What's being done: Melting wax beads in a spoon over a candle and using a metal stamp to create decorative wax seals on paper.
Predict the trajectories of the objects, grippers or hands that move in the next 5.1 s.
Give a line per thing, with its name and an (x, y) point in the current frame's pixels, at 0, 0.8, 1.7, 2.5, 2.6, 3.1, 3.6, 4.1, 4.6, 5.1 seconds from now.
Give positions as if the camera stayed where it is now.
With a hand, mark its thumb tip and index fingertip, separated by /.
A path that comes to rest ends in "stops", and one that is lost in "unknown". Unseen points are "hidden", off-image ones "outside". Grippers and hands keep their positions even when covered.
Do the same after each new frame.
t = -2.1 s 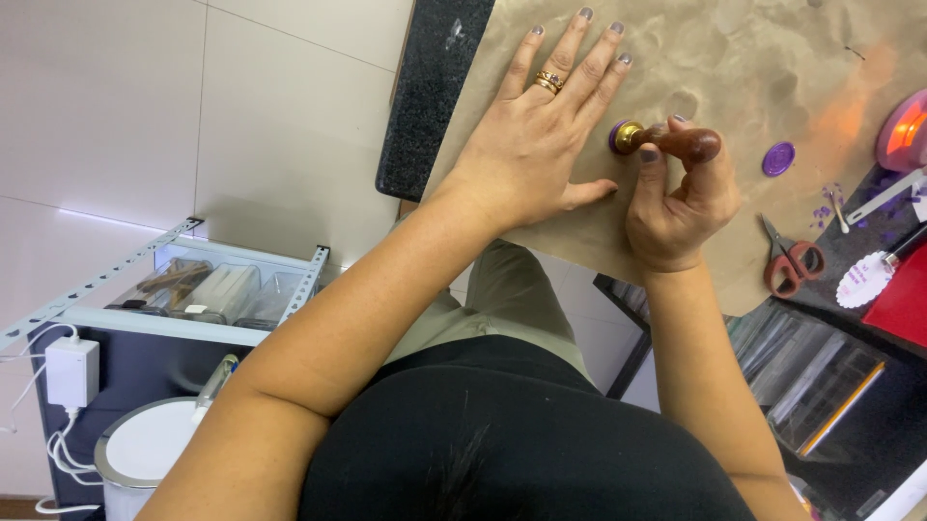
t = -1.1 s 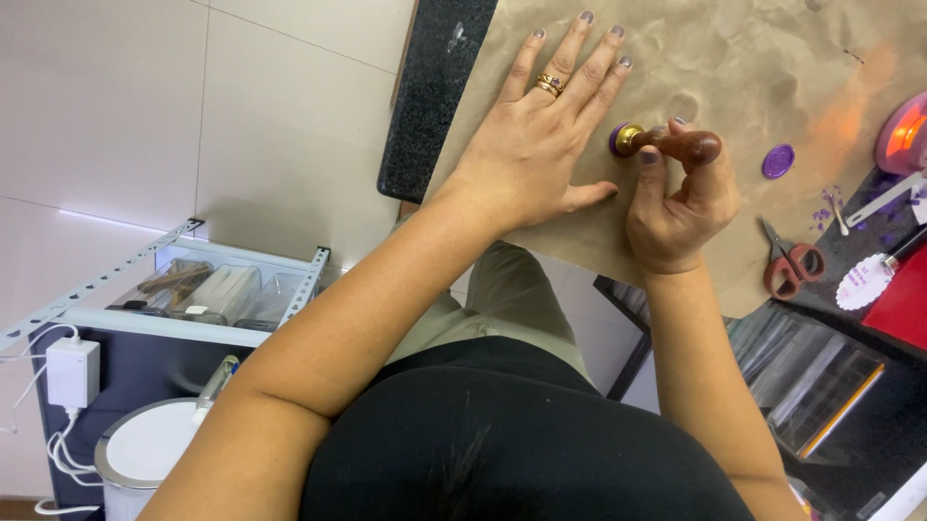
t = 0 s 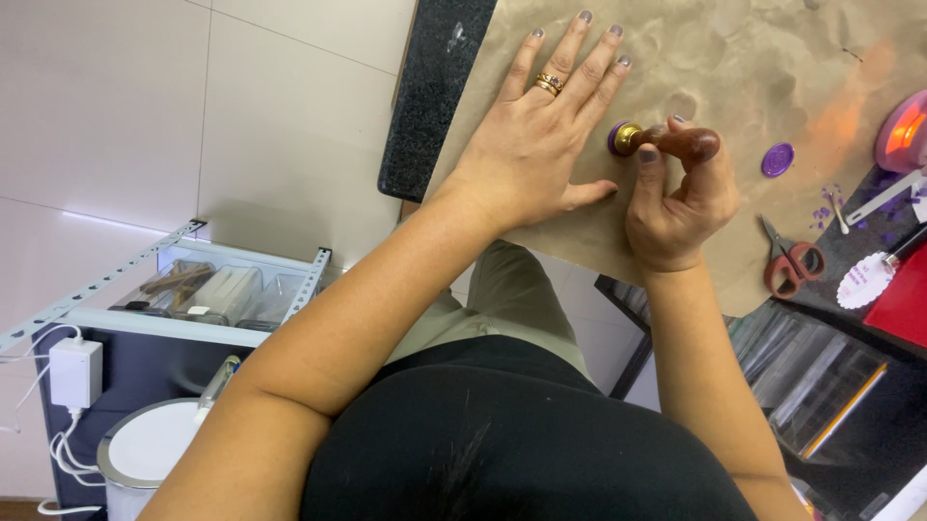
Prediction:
purple wax seal: (776, 159) (776, 159) (776, 159) (776, 159) (776, 159) (776, 159) (776, 159) (748, 148) (772, 163) (756, 157)
left hand: (613, 188)/(625, 62) (619, 184)/(626, 62) (622, 181)/(637, 59) (617, 184)/(628, 60) (617, 185)/(627, 61) (611, 193)/(628, 62) (621, 271)/(639, 257) (720, 238)/(725, 225) (723, 239)/(719, 218) (729, 241)/(733, 179)
right hand: (659, 142)/(667, 133) (642, 172)/(697, 112) (660, 183)/(758, 88) (658, 180)/(741, 101) (658, 178)/(736, 104) (654, 178)/(717, 106) (764, 177)/(805, 148) (733, 160)/(764, 139) (779, 176)/(767, 149) (770, 157)/(757, 148)

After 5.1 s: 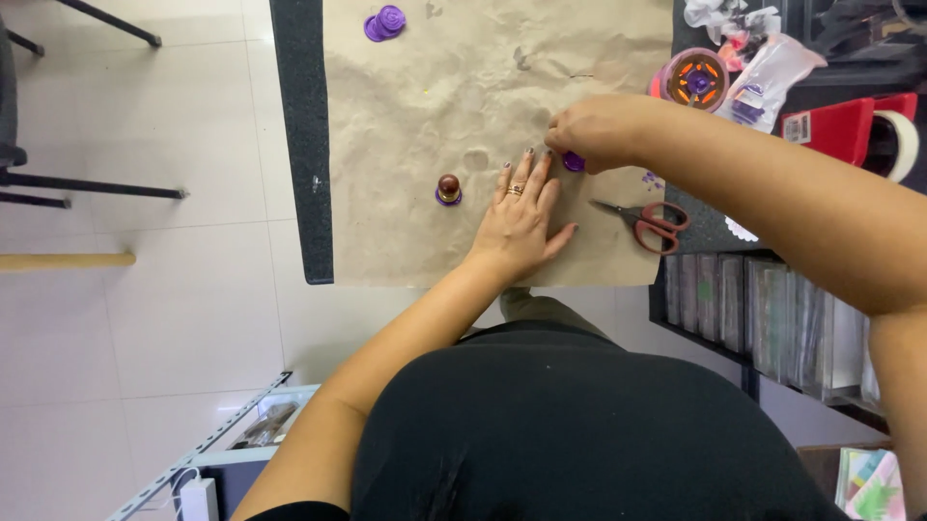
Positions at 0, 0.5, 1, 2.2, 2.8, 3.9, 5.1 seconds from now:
purple wax seal: (574, 161) (575, 158) (573, 162) hidden (518, 79) (411, 12) (411, 12)
left hand: (574, 227)/(554, 183) (577, 224)/(552, 179) (579, 228)/(553, 180) (584, 236)/(550, 154) (583, 228)/(550, 149) (584, 233)/(552, 152) (633, 204)/(612, 135)
right hand: (588, 155)/(577, 154) (593, 159)/(570, 150) (591, 166)/(571, 153) (593, 165)/(592, 168) (523, 73)/(508, 60) (614, 212)/(604, 206) (683, 183)/(689, 186)

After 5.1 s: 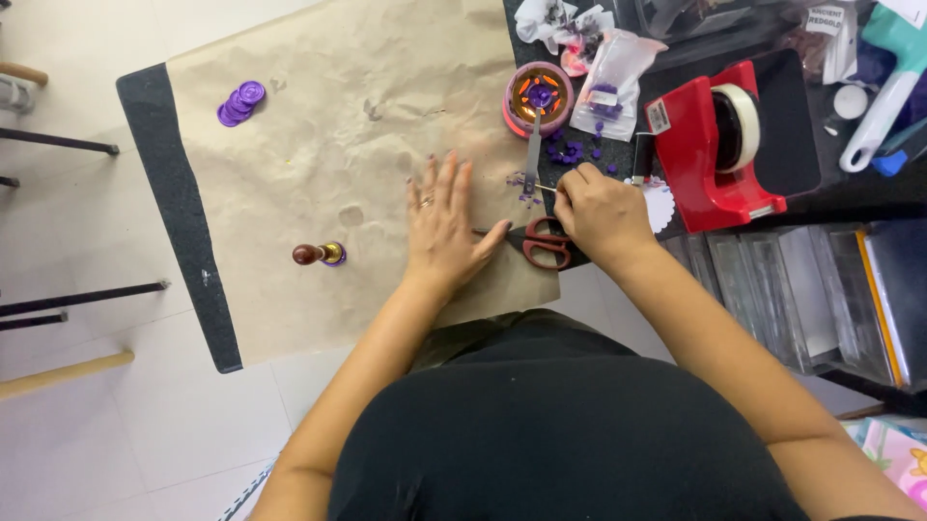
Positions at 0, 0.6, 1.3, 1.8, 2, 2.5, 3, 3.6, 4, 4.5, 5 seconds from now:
thin stirring swab: (543, 187) (538, 184) (570, 99) (557, 94) (559, 88) (556, 91) (558, 97) (557, 97) (560, 91) (558, 95) (560, 102)
left hand: (510, 225)/(469, 164) (528, 197)/(507, 152) (485, 184)/(494, 151) (532, 175)/(520, 184) (526, 164)/(527, 176) (529, 162)/(538, 168) stops
right hand: (560, 192)/(567, 193) (558, 190)/(557, 190) (596, 104)/(592, 99) (583, 95)/(579, 92) (581, 85)/(577, 84) (572, 89)/(570, 89) (580, 94)/(574, 92) (582, 97)/(576, 97) (585, 88)/(578, 89) (584, 91)/(575, 93) (582, 99)/(579, 103)

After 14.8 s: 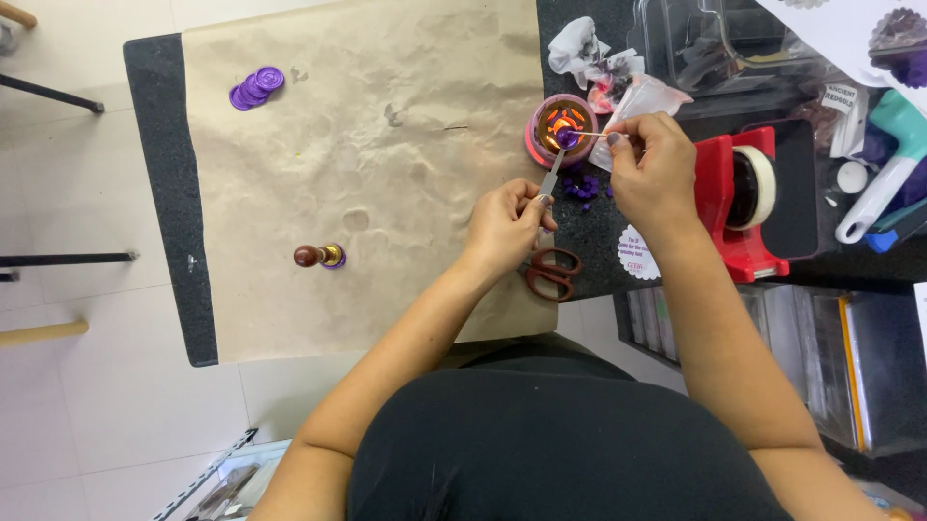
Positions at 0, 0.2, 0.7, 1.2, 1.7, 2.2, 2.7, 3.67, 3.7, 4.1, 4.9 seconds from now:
right hand: (616, 135)/(613, 135) (605, 130)/(612, 136) (591, 139)/(603, 143) (596, 137)/(603, 150) (604, 128)/(613, 141) (595, 138)/(605, 140) (597, 140)/(607, 144) (601, 137)/(602, 148) (601, 136)/(603, 147) (611, 130)/(615, 136) (597, 137)/(603, 142)

